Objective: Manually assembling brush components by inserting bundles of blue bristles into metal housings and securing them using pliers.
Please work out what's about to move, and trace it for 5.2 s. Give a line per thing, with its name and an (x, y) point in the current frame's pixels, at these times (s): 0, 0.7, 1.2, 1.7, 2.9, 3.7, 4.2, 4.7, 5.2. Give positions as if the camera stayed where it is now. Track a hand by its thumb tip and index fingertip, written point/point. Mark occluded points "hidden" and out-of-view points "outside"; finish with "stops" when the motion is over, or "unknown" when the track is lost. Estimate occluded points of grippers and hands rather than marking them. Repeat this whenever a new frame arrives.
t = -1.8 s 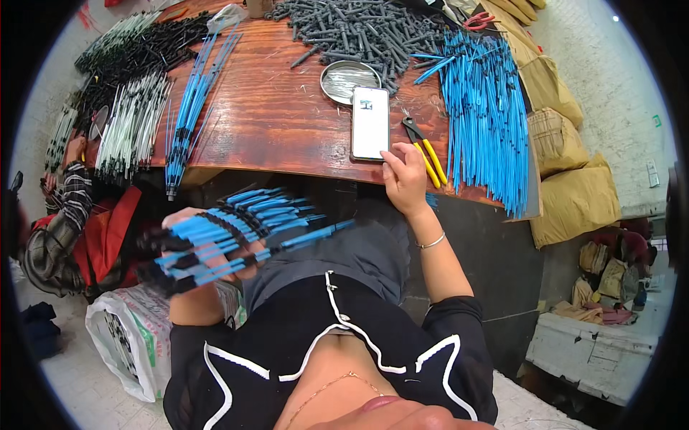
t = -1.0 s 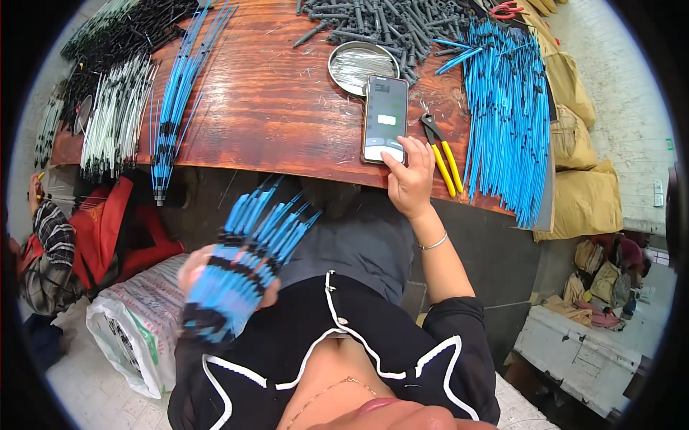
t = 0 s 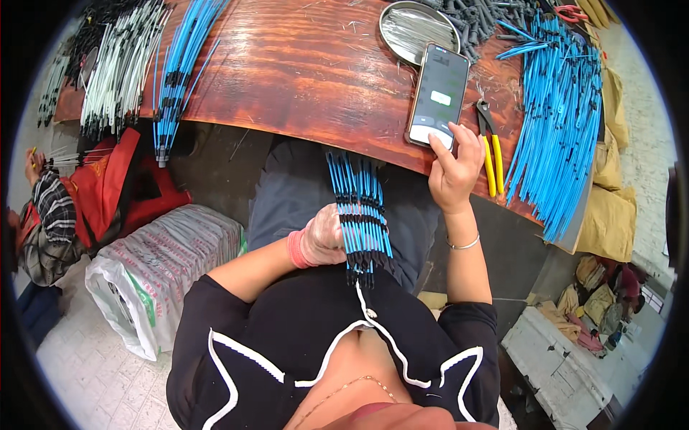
bundle of blue ribs with black joints: (361, 218) (363, 168) (365, 158) (353, 158) (364, 146) stops
thin metal wire: hidden hidden hidden hidden (398, 147) (389, 141) (388, 144) (383, 147) (373, 147)
left hand: (357, 237)/(378, 219) (363, 185)/(373, 178) (366, 176)/(375, 170) (360, 177)/(369, 171) (365, 169)/(377, 162) (366, 171)/(376, 163) (365, 171)/(376, 164) (367, 175)/(377, 166) (371, 170)/(379, 164)
right hand: (443, 158)/(431, 137) (443, 164)/(432, 143) (448, 37)/(453, 36) (421, 24)/(423, 21) (425, 166)/(410, 146) (425, 163)/(406, 139) (422, 162)/(403, 141) (404, 163)/(395, 144) (409, 160)/(375, 132)

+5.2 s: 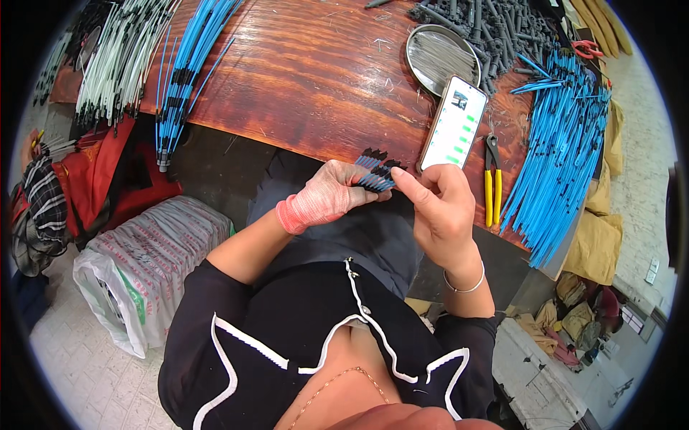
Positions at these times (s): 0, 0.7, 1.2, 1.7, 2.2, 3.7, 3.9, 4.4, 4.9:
bundle of blue ribs with black joints: (376, 172) (380, 174) (379, 176) (357, 194) (365, 174) stops
thin metal wire: (389, 182) (394, 183) (381, 182) (382, 205) (388, 188) (387, 183) (386, 178) stops
left hand: (380, 196)/(387, 191) (380, 197)/(388, 191) (383, 201)/(390, 192) (364, 221)/(371, 213) (357, 173)/(376, 186) (351, 157)/(380, 171) (351, 158)/(379, 171) (347, 149)/(376, 180) (345, 146)/(379, 183)
right hand: (420, 196)/(395, 170) (420, 193)/(395, 169) (386, 192)/(392, 172) (453, 54)/(454, 53) (466, 79)/(461, 72) (421, 166)/(420, 158) (441, 169)/(442, 162) (434, 178)/(431, 171) (432, 174)/(426, 167)

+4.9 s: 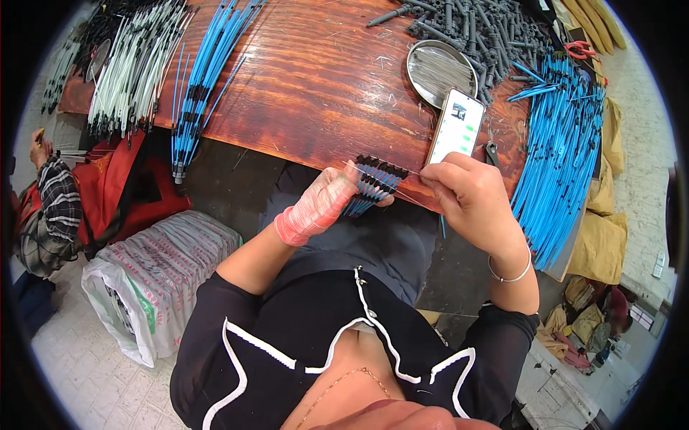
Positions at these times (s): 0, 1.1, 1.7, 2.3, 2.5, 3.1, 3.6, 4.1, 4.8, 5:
bundle of blue ribs with black joints: (374, 185) (379, 185) (354, 202) (367, 238) (370, 233) (360, 209) (370, 219) (372, 232) (371, 250) (371, 251)
thin metal wire: (388, 188) (389, 189) (361, 227) (356, 290) (368, 276) (362, 227) (369, 248) (366, 272) (353, 320) (355, 322)
thin metal wire: (401, 169) (396, 170) (357, 200) (360, 269) (373, 258) (364, 214) (370, 239) (370, 258) (359, 307) (360, 312)
left hand: (354, 158)/(386, 193) (357, 160)/(393, 188) (366, 229)/(371, 208) (355, 248)/(379, 235) (366, 253)/(382, 238) (362, 224)/(364, 224) (374, 231)/(379, 227) (364, 246)/(375, 241) (359, 250)/(383, 255) (352, 238)/(384, 258)
right hand: (435, 181)/(429, 175) (434, 181)/(435, 171) (455, 193)/(460, 180) (439, 194)/(443, 178) stops

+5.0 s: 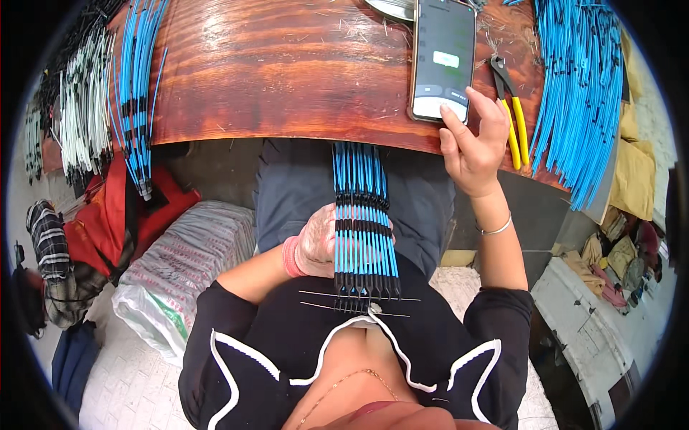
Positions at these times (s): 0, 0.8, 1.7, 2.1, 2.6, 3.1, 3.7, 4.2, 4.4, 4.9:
bundle of blue ribs with black joints: (363, 220) (369, 218) (339, 174) (304, 164) (314, 173) (291, 205) (310, 200) (326, 198) (326, 198) (324, 188)
thin metal wire: (355, 310) (369, 303) (343, 217) (278, 194) (300, 214) (258, 303) (284, 280) (304, 274) (303, 268) (304, 237)
thin metal wire: (360, 297) (370, 288) (340, 191) (274, 154) (300, 175) (263, 272) (286, 248) (306, 241) (305, 237) (307, 210)
left hand: (333, 211)/(383, 224) (375, 249)/(394, 221) (347, 192)/(360, 173) (330, 189)/(337, 174) (336, 199)/(338, 183) (256, 168)/(320, 189) (266, 184)/(334, 196) (281, 200)/(343, 197) (289, 198)/(344, 198) (322, 200)/(344, 181)

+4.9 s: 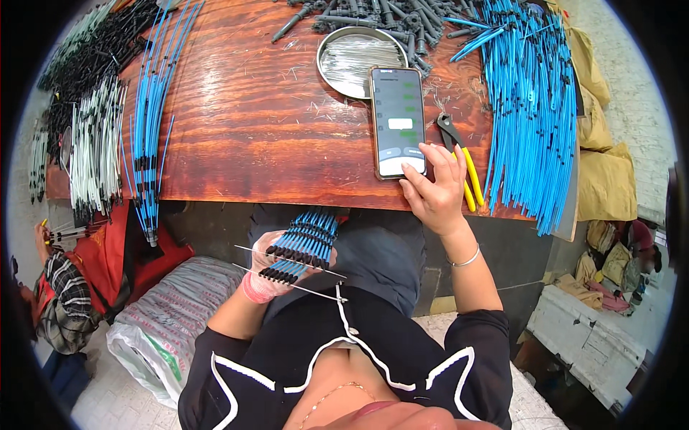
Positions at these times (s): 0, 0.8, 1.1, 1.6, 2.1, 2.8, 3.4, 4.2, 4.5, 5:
bundle of blue ribs with black joints: (304, 243) (307, 228) (322, 204) (320, 193) (311, 195) (315, 193) (315, 192) (304, 205) (301, 215) (290, 242)
thin metal wire: (289, 284) (301, 254) (324, 212) (316, 205) (312, 200) (313, 196) (312, 195) (302, 212) (294, 221) (265, 271)
thin metal wire: (291, 261) (301, 233) (316, 191) (320, 176) (306, 178) (314, 177) (313, 172) (303, 190) (297, 202) (282, 255)
left hand: (302, 253)/(320, 237) (330, 246)/(329, 239) (334, 228)/(336, 220) (329, 221)/(337, 214) (321, 223)/(328, 214) (324, 219)/(330, 208) (325, 219)/(332, 207) (324, 229)/(325, 223) (323, 232)/(320, 226) (294, 257)/(305, 245)

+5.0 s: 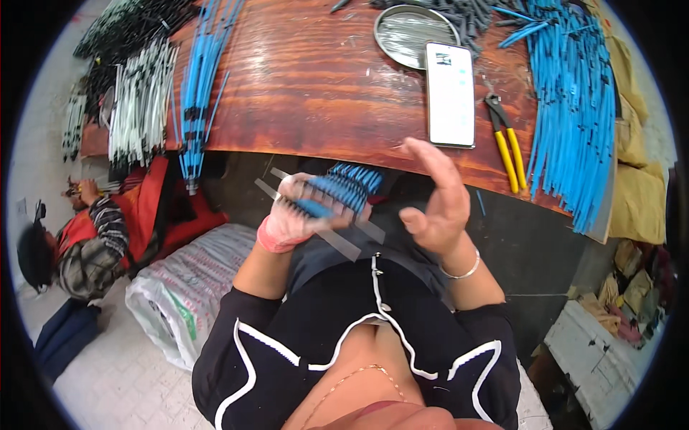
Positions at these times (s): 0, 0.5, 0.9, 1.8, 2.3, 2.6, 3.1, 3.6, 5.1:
bundle of blue ribs with black joints: (336, 191) (288, 269) (344, 176) (337, 174) (368, 163) (357, 167) (353, 165) (350, 168) (354, 172)
thin metal wire: (307, 218) (218, 364) (346, 187) (370, 170) (383, 161) (364, 165) (364, 168) (363, 169) (368, 176)
thin metal wire: (326, 204) (218, 343) (344, 170) (370, 161) (384, 156) (363, 160) (363, 162) (361, 163) (362, 168)
left hand: (338, 206)/(350, 197) (285, 251)/(312, 289) (360, 201)/(365, 191) (369, 181)/(379, 134) (370, 189)/(380, 163) (360, 191)/(368, 157) (357, 191)/(366, 156) (353, 191)/(357, 157) (353, 194)/(364, 158)
right hand: (387, 206)/(412, 153) (347, 275)/(326, 189) (422, 89)/(407, 80) (311, 135)/(352, 135) (343, 97)/(345, 92) (348, 102)/(352, 100) (435, 34)/(434, 32) (389, 111)/(388, 109) (392, 113)/(394, 111)

